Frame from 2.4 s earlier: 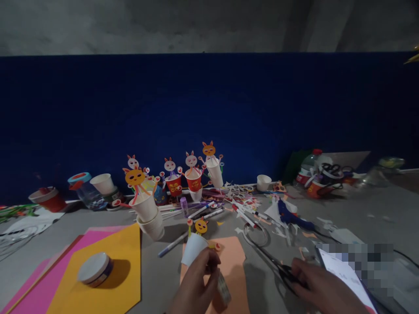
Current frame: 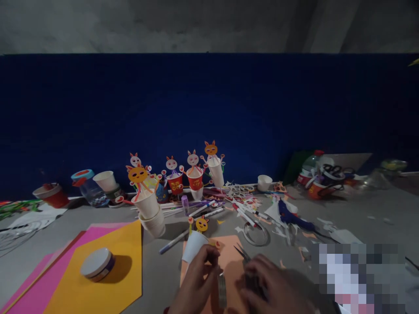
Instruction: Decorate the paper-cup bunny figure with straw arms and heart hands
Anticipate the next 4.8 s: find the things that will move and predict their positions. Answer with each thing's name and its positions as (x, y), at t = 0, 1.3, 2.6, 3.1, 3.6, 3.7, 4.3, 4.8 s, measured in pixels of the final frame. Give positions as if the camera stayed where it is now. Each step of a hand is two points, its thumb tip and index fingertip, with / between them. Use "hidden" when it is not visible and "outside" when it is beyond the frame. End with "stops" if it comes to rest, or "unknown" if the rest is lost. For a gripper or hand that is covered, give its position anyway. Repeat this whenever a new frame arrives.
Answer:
white paper-cup bunny with yellow face and heart hands: (196, 243) (196, 243) (196, 243) (201, 245) (217, 251) (220, 254) (225, 267) (227, 254)
black-handled scissors: (251, 267) (266, 272) stops
left hand: (219, 264)/(220, 261) (212, 256)/(212, 253) unknown
right hand: (248, 289)/(246, 277) (229, 295)/(230, 289) (221, 266)/(223, 275) (218, 251)/(216, 252) (222, 248)/(218, 245) (227, 246)/(223, 246) (233, 256)/(232, 257) (229, 277)/(228, 287)

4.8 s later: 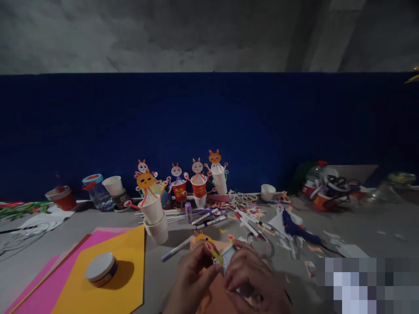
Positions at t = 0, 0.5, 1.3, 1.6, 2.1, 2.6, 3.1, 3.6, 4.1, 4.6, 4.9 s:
white paper-cup bunny with yellow face and heart hands: (230, 262) (229, 261) (223, 271) (224, 269) (225, 273) (225, 273) (224, 273) (224, 274) (222, 273) (223, 274) (225, 277)
left hand: (220, 263)/(217, 263) (221, 264)/(219, 265) (216, 285)/(217, 283) (221, 287)/(221, 292) (217, 276)/(213, 289) (216, 274)/(212, 287) (216, 281)/(212, 292) (216, 281)/(209, 292) (216, 275)/(212, 287) stops
right hand: (232, 285)/(231, 295) (235, 292)/(236, 297) (225, 292)/(230, 293) (225, 289)/(228, 291) (228, 278)/(229, 287) (231, 276)/(230, 283) (230, 278)/(224, 276) (231, 277)/(225, 279) (226, 275)/(226, 281) (227, 273)/(227, 275) (226, 275)/(221, 269)

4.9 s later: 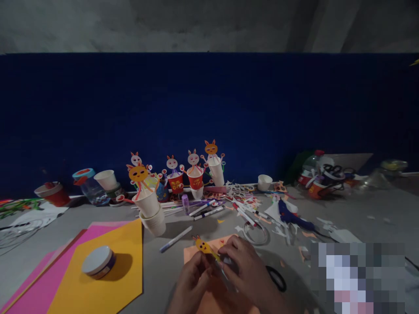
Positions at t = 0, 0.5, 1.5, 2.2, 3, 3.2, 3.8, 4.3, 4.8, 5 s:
left hand: (214, 266)/(211, 276) (213, 264)/(209, 275) (211, 261)/(212, 269) (211, 265)/(212, 270) (211, 282)/(219, 284) (212, 284)/(220, 282) (213, 286)/(222, 275) (213, 287)/(218, 280) (206, 283)/(212, 294) (203, 285)/(212, 291)
right hand: (222, 264)/(218, 258) (224, 263)/(222, 259) (226, 270)/(226, 266) (227, 275)/(230, 279) (233, 279)/(229, 289) (233, 276)/(229, 288) (232, 275)/(228, 286) (230, 278)/(227, 289) (229, 277)/(226, 292) (228, 275)/(227, 290)

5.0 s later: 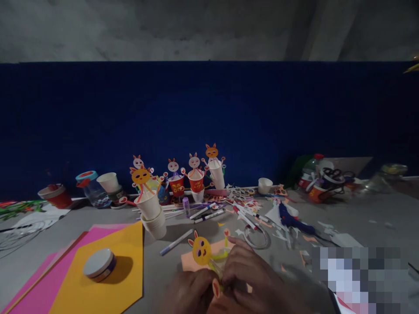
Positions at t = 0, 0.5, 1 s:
left hand: (204, 288)/(213, 294) (220, 286)/(217, 291) (218, 282)/(218, 285)
right hand: (228, 278)/(228, 292) (226, 285)/(223, 285) (229, 279)/(224, 275)

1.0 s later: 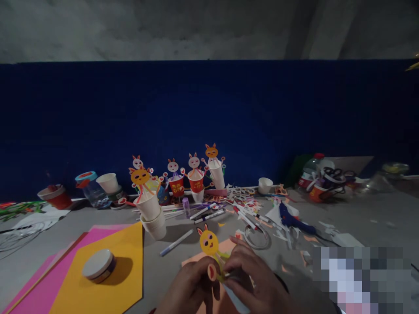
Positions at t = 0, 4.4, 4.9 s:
white paper-cup bunny with yellow face and heart hands: (223, 269) (218, 248) (219, 249)
left hand: (218, 283)/(218, 286) (201, 248)/(207, 247) (201, 247)/(203, 249)
right hand: (229, 280)/(224, 276) (225, 264)/(216, 239) (223, 264)/(215, 240)

